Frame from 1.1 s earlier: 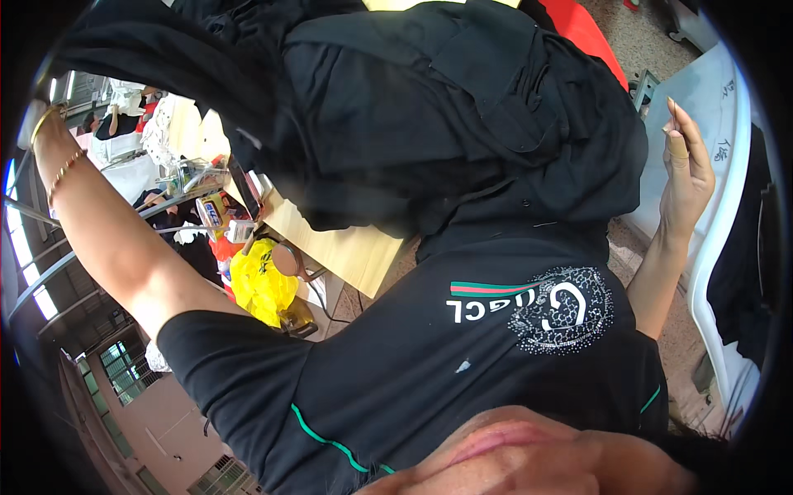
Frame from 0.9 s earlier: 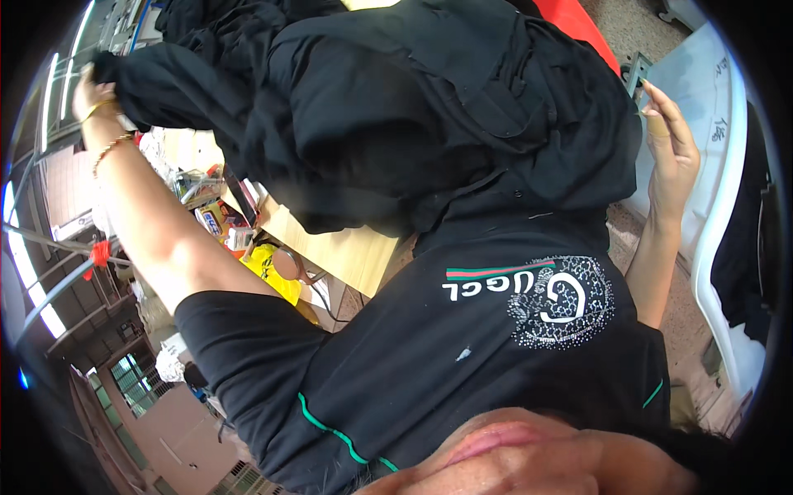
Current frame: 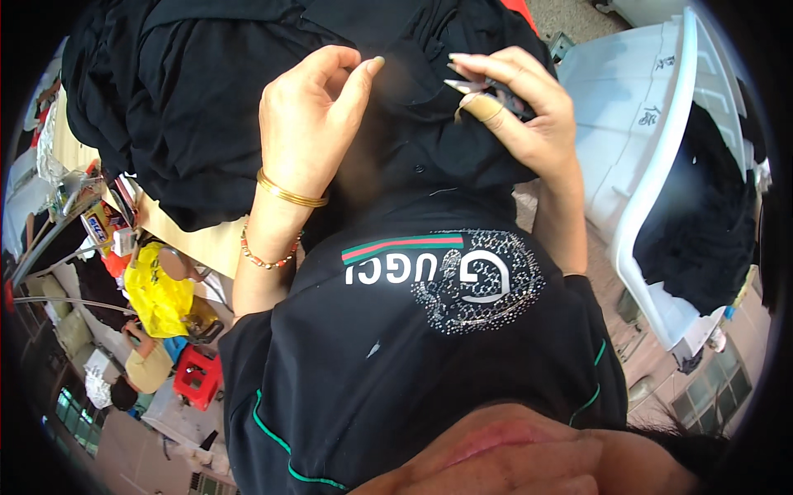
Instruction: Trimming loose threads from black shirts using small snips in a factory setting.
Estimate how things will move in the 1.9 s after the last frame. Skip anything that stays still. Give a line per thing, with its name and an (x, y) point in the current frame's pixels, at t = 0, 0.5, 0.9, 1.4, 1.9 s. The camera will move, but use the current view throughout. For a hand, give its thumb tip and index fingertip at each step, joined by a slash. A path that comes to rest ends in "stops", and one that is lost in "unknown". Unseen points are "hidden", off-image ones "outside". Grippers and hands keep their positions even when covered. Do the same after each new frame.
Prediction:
black shirt with buttons: (409, 124) (464, 91) (448, 115) (454, 118) (489, 116)
small thread snips: (486, 92) (575, 101) (521, 75) (524, 72) (645, 74)
left hand: (376, 63)/(356, 67) (450, 5)/(468, 3) (438, 35)/(456, 30) (455, 47)/(470, 42) (440, 88)/(456, 70)
right hand: (467, 100)/(461, 63) (539, 113)/(553, 61) (496, 89)/(505, 32) (502, 78)/(505, 35) (601, 51)/(598, 44)

